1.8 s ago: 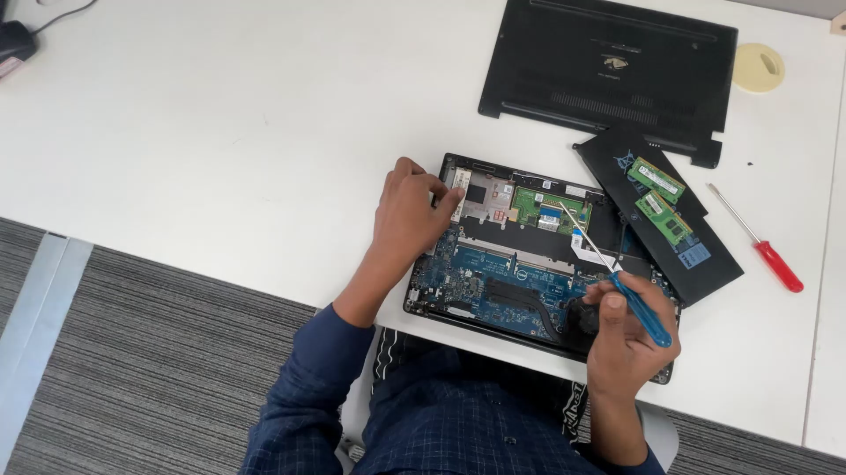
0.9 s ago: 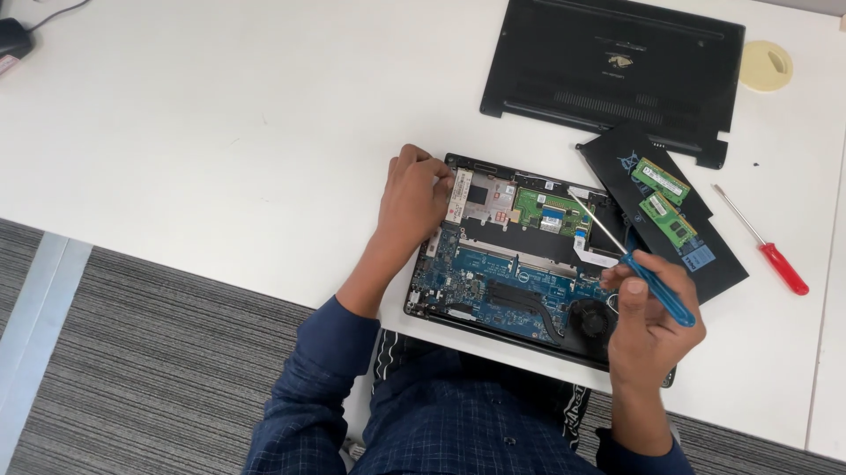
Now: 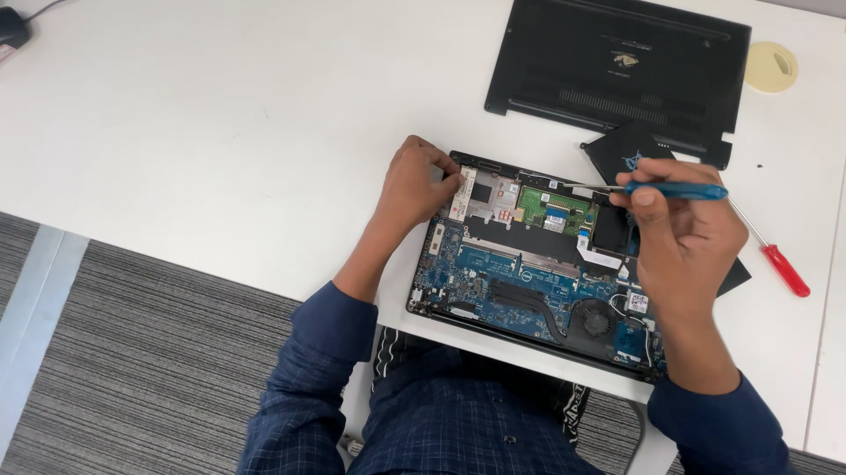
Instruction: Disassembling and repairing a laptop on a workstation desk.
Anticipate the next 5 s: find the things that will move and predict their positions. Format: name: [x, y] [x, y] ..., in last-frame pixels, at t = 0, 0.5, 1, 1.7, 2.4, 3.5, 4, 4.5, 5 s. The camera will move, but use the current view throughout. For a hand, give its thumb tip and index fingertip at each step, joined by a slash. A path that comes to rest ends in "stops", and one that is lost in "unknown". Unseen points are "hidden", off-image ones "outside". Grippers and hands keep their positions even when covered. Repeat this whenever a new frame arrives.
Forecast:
blue-handled screwdriver: [631, 189] [602, 178] [522, 127] [506, 129] [494, 133] [480, 143] stops
left hand: [457, 179]/[452, 176] [459, 182]/[454, 175] [460, 178]/[460, 162] [460, 179]/[471, 158] [453, 161]/[469, 148] [477, 156]/[478, 149] [478, 153]/[480, 142] [483, 155]/[474, 149] [481, 159]/[467, 158]
right hand: [640, 186]/[640, 173] [601, 166]/[622, 151] [522, 122]/[563, 75] [505, 126]/[537, 77] [494, 130]/[506, 84] [476, 131]/[480, 106] [477, 123]/[475, 99] [478, 120]/[474, 92] [477, 123]/[480, 97]

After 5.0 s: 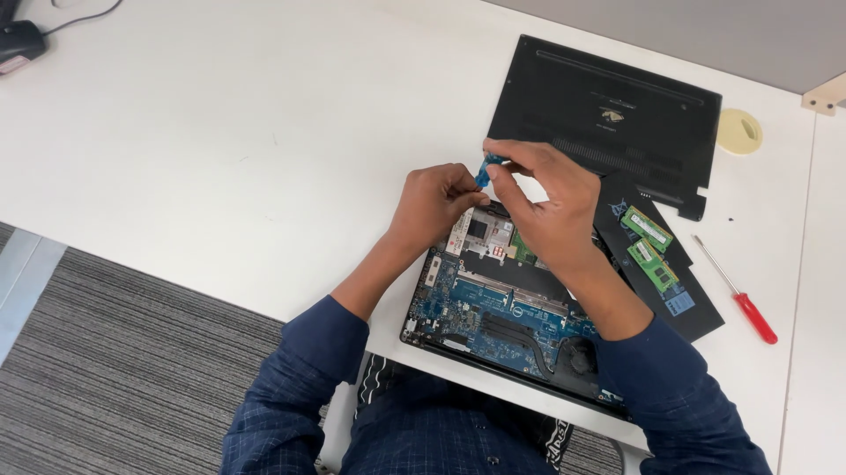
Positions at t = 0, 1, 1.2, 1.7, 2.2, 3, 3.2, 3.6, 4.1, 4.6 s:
blue-handled screwdriver: [481, 181] [487, 181] [489, 183] [490, 175] [488, 167] [490, 160] [490, 160] [487, 165] stops
left hand: [484, 197]/[471, 196] [483, 199]/[479, 192] [486, 200]/[480, 191] [482, 195]/[483, 188] [481, 192]/[485, 187] [484, 190]/[482, 185] [480, 185]/[486, 183] [482, 193]/[479, 189] [478, 189]/[486, 191] [476, 198]/[482, 181]
right hand: [489, 166]/[493, 144] [498, 164]/[503, 149] [490, 169]/[498, 149] [501, 153]/[505, 138] [505, 143]/[508, 120] [496, 127]/[509, 109] [498, 128]/[509, 108] [487, 141]/[500, 119] [504, 137]/[502, 122] [500, 141]/[508, 126]

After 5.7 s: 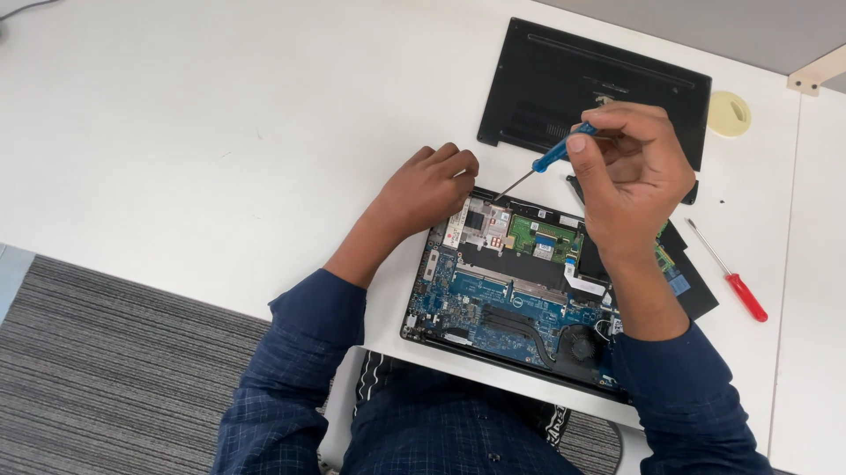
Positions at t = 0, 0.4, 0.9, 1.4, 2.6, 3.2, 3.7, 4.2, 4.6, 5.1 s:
blue-handled screwdriver: [539, 166] [540, 167] [539, 174] [540, 175] [560, 158] [555, 159] [550, 138] [517, 148] [505, 172] [505, 173]
tiny black screw: hidden hidden hidden hidden [498, 200] [494, 199] [466, 162] stops
left hand: [461, 188]/[462, 188] [462, 181]/[462, 174] [464, 170]/[455, 168] [453, 169]/[458, 168] [455, 153]/[451, 158] [467, 150]/[448, 174] [459, 169]/[441, 179] [466, 206]/[438, 210] [481, 224]/[438, 211] [471, 215]/[439, 208]
right hand: [577, 134]/[592, 127] [580, 135]/[596, 127] [578, 145]/[594, 130] [578, 145]/[593, 130] [612, 120]/[625, 110] [604, 119]/[620, 108] [610, 108]/[615, 107] [560, 146]/[569, 142] [534, 190]/[534, 174] [533, 193]/[530, 176]

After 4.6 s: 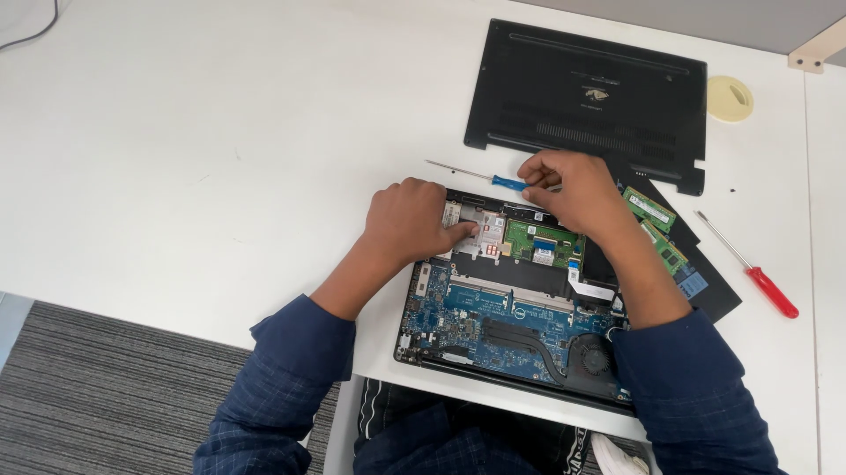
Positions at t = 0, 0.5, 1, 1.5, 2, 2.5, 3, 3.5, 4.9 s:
M.2 SSD with white label: [451, 222] [453, 219] [452, 220] [451, 224] [451, 230] [451, 230] [450, 229] [452, 227] [516, 226]
left hand: [472, 233]/[430, 223] [462, 224]/[431, 220] [462, 220]/[432, 217] [460, 223]/[431, 227] [445, 221]/[436, 221] [446, 218]/[432, 225] [443, 217]/[432, 223] [447, 216]/[433, 222] [506, 218]/[501, 223]
right hand: [524, 195]/[523, 179] [523, 199]/[519, 182] [522, 186]/[520, 171] [471, 212]/[465, 210] [466, 219]/[469, 229] [462, 215]/[464, 228] [463, 215]/[463, 225] [465, 214]/[464, 224] [524, 244]/[518, 238]

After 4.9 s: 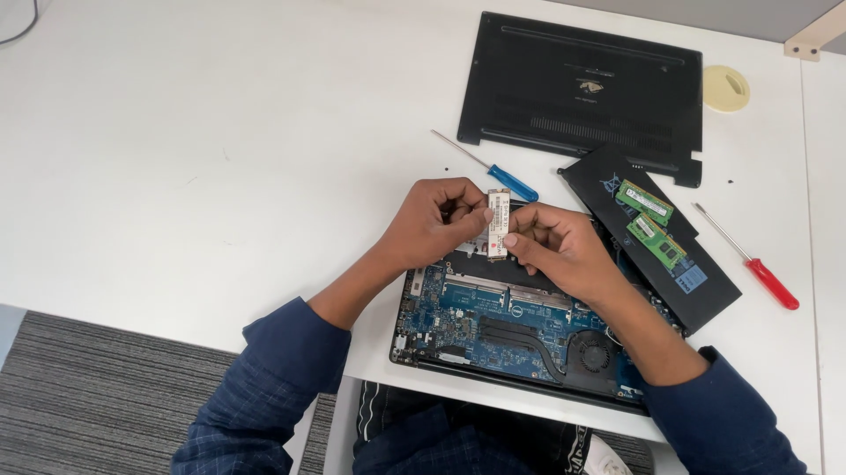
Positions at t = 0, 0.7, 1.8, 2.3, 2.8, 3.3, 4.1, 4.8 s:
M.2 SSD with white label: [498, 224] [510, 197] [517, 257] [512, 248] [513, 243] [515, 242] [517, 235] [519, 261]
left hand: [488, 216]/[484, 221] [502, 221]/[497, 215] [499, 267]/[447, 266] [489, 261]/[483, 237] [486, 258]/[487, 233] [490, 256]/[485, 233] [491, 255]/[495, 225] [507, 256]/[511, 235]
right hand: [507, 242]/[502, 235] [531, 218]/[538, 215] [530, 274]/[543, 251] [521, 268]/[535, 245] [526, 263]/[537, 234] [528, 263]/[539, 232] [532, 255]/[543, 224] [515, 289]/[530, 211]

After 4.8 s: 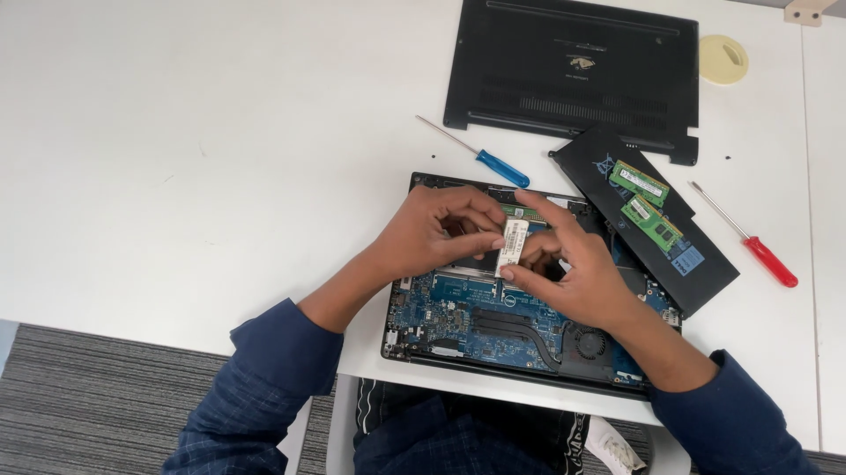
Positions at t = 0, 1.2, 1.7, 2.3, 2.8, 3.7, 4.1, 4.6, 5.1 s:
M.2 SSD with white label: [512, 248] [516, 221] [516, 215] [515, 219] [514, 220] [624, 193] [627, 205] stops
left hand: [498, 243]/[502, 222] [481, 235]/[491, 205] [480, 226]/[492, 196] [489, 238]/[497, 203] [485, 238]/[493, 205] [492, 246]/[502, 193] [484, 225]/[493, 190] stops
right hand: [509, 277]/[521, 196] [560, 209]/[541, 215] [556, 215]/[544, 197] [533, 236]/[537, 206] [530, 238]/[536, 208] [627, 221]/[649, 195] [626, 238]/[654, 219] stops

